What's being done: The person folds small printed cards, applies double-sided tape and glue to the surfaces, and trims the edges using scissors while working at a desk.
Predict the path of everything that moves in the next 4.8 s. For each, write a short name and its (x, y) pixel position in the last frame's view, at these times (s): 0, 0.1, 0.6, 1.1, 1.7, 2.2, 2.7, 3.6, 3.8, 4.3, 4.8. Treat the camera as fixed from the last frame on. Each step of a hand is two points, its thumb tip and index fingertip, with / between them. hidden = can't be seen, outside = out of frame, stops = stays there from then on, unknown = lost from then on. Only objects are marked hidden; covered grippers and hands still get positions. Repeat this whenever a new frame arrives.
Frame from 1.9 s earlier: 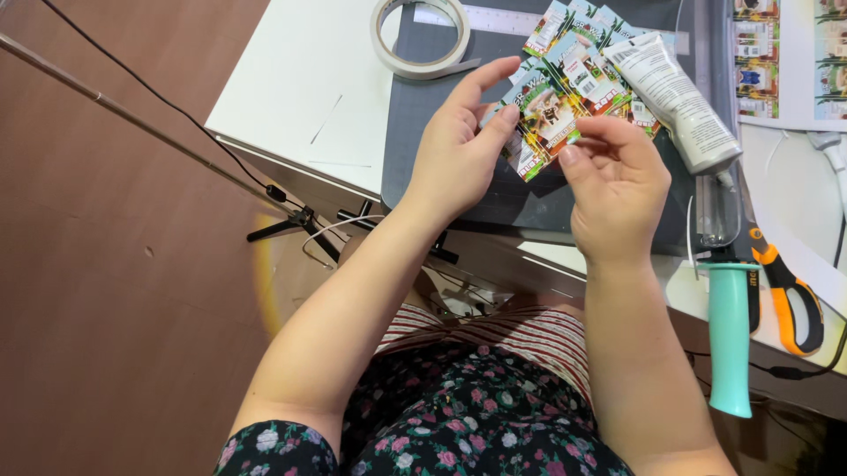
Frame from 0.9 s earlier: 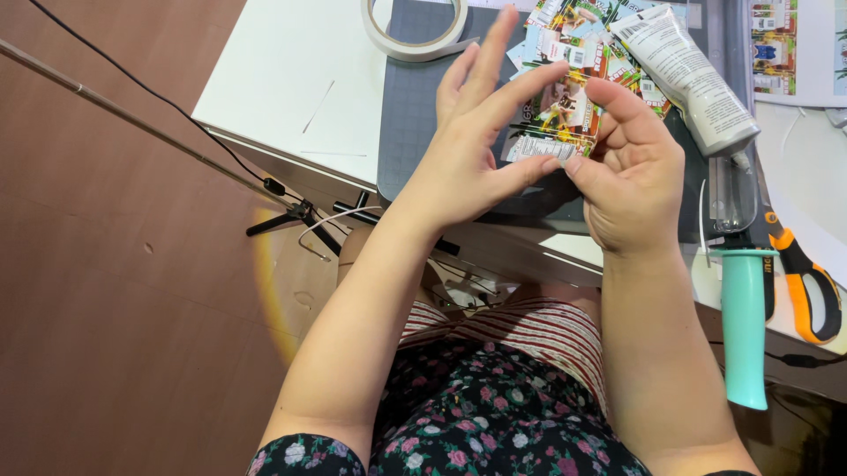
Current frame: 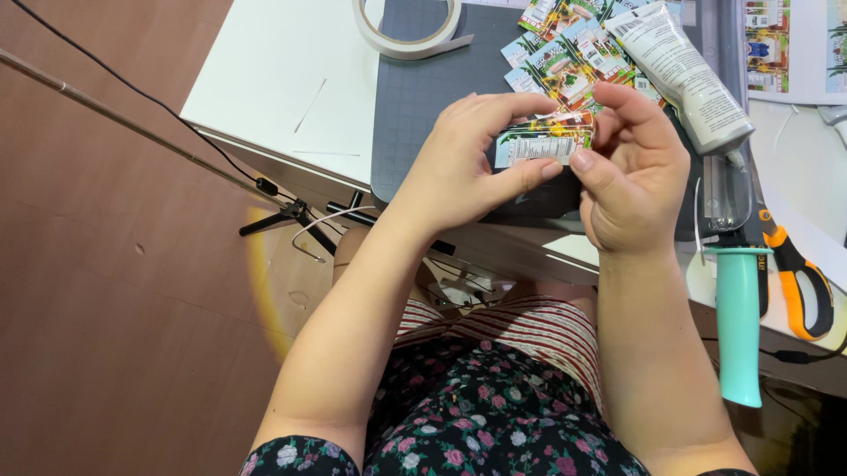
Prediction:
small colorful printed card: (545, 136) (544, 142) (541, 143) (543, 143) (544, 145) (544, 147) (544, 148) (561, 142) stops
left hand: (556, 169)/(553, 109) (559, 169)/(552, 121) (547, 161)/(550, 130) (546, 158)/(545, 137) (542, 156)/(547, 139) (544, 158)/(546, 141) (547, 161)/(551, 146) (538, 148)/(539, 128) (535, 146)/(538, 128) stops
right hand: (574, 150)/(601, 90) (572, 150)/(597, 94) (566, 159)/(591, 118) (571, 148)/(585, 127) (575, 143)/(587, 126) (578, 143)/(590, 128) (582, 143)/(588, 133) stops

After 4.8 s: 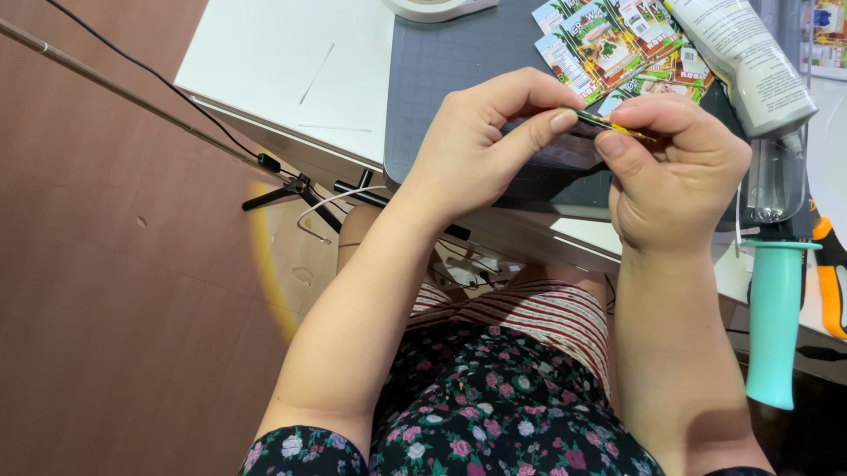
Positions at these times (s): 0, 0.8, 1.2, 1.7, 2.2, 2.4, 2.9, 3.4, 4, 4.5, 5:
small colorful printed card: (598, 124) (593, 131) (592, 135) (589, 141) (579, 155) (572, 143) (591, 139) (561, 156) (554, 142) (550, 134) (553, 141)
left hand: (568, 119)/(576, 111) (582, 139)/(586, 130) (585, 140)/(585, 141) (588, 134)/(576, 147) (594, 132)/(585, 146) (583, 124)/(600, 52) (587, 117)/outside (569, 127)/(556, 8) (529, 107)/(504, 12) (540, 105)/(530, 28) (539, 101)/(503, 4)
right hand: (602, 128)/(624, 113) (600, 127)/(614, 117) (599, 129)/(608, 126) (599, 126)/(603, 127) (615, 114)/(607, 123) (606, 111)/(604, 120) (618, 113)/(686, 86) (586, 134)/(621, 73) (600, 124)/(647, 87) (578, 125)/(607, 82) (594, 129)/(611, 99)

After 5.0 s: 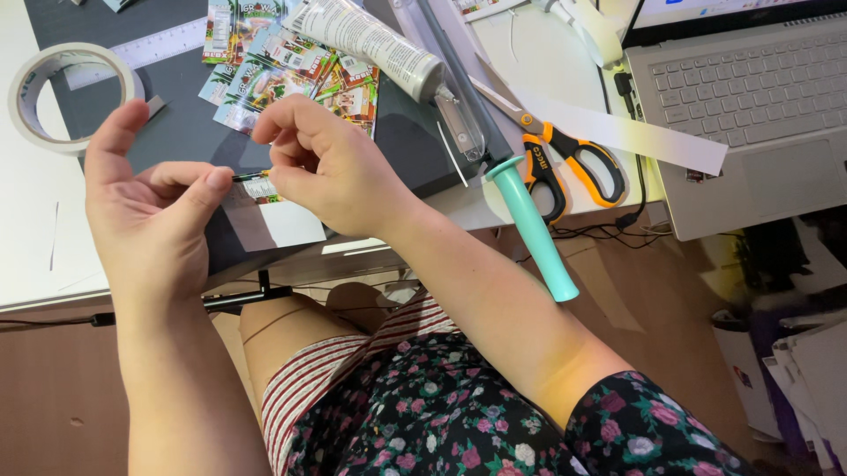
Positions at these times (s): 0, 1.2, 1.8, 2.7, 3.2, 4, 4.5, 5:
small colorful printed card: (262, 196) (258, 202) (247, 193) (236, 162) (229, 146) (249, 146) (279, 174) (236, 176)
left hand: (224, 171)/(141, 111) (228, 181)/(237, 190) (180, 168)/(194, 190) (61, 179)/(119, 186) (210, 163)/(163, 124) (254, 185)/(194, 115) (147, 177)/(211, 124) (233, 195)/(212, 159)
right hand: (282, 171)/(264, 145) (255, 173)/(248, 142) (279, 153)/(291, 118) (267, 155)/(273, 179) (269, 190)/(248, 183) (301, 133)/(283, 87) (308, 165)/(290, 175) (262, 172)/(273, 122)

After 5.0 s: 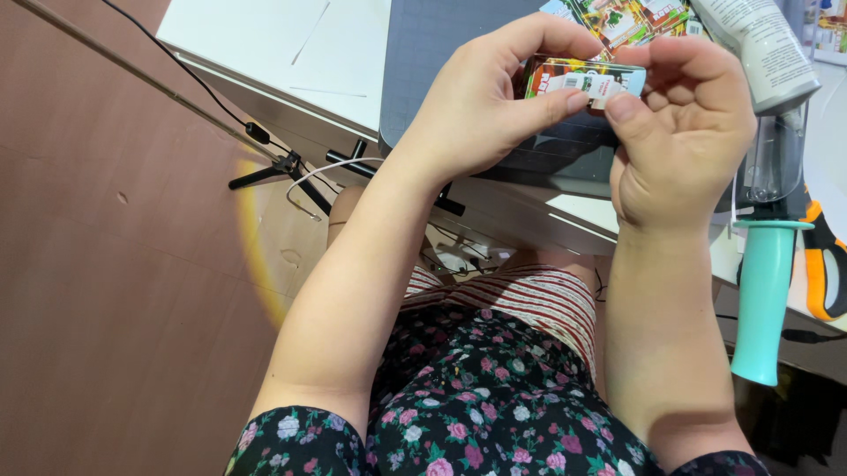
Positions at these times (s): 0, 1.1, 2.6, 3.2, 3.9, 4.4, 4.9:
small colorful printed card: (586, 82) (584, 86) (598, 93) (591, 102) (591, 110) (579, 121) (580, 102)
left hand: (585, 100)/(592, 53) (580, 93)/(582, 74) (588, 102)/(586, 75) (582, 99)/(584, 90) (589, 100)/(575, 110) (582, 91)/(562, 107) (559, 55)/(540, 84)
right hand: (611, 92)/(663, 49) (618, 85)/(637, 69) (625, 85)/(642, 75) (599, 90)/(613, 81) (604, 92)/(608, 94) (587, 92)/(594, 88) (621, 97)/(619, 84)

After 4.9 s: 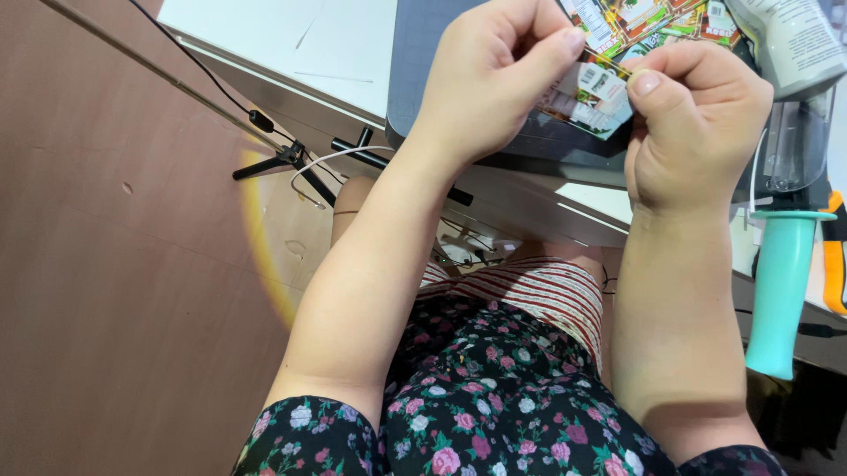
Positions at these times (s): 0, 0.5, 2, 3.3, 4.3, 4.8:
small colorful printed card: (596, 87) (619, 50) (621, 51) (625, 83) (620, 91) (604, 94)
left hand: (576, 36)/(554, 67) (571, 17)/(566, 46) (594, 72)/(555, 67) (582, 114)/(626, 19) (590, 121)/(624, 14) (608, 91)/(601, 51)
right hand: (637, 82)/(635, 68) (632, 59)/(691, 15) (623, 63)/(695, 23) (647, 47)/(691, 31) (646, 51)/(685, 32) (640, 62)/(667, 37)

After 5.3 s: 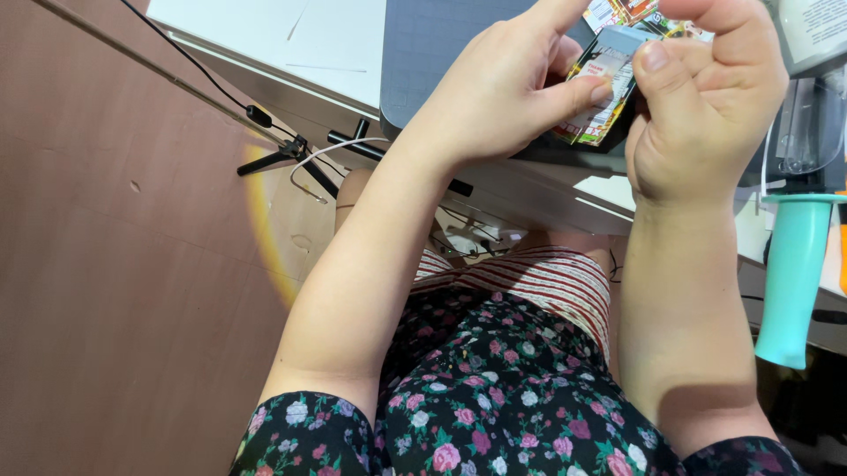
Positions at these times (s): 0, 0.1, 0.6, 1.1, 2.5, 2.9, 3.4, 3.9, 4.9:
small colorful printed card: (603, 83) (601, 83) (596, 87) (590, 92) (539, 84) (538, 82) (526, 77) (516, 77) (509, 83)
left hand: (601, 90)/(608, 38) (602, 89)/(600, 44) (595, 82)/(590, 48) (594, 89)/(602, 34) (509, 82)/(498, 95) (516, 69)/(503, 89) (490, 68)/(474, 34) (504, 66)/(486, 55) (495, 77)/(492, 69)
right hand: (643, 41)/(669, 19) (645, 42)/(670, 16) (639, 42)/(650, 21) (624, 39)/(623, 25) (573, 65)/(567, 33) (578, 70)/(570, 44) (554, 90)/(557, 58) (540, 91)/(522, 57) (536, 86)/(504, 48)

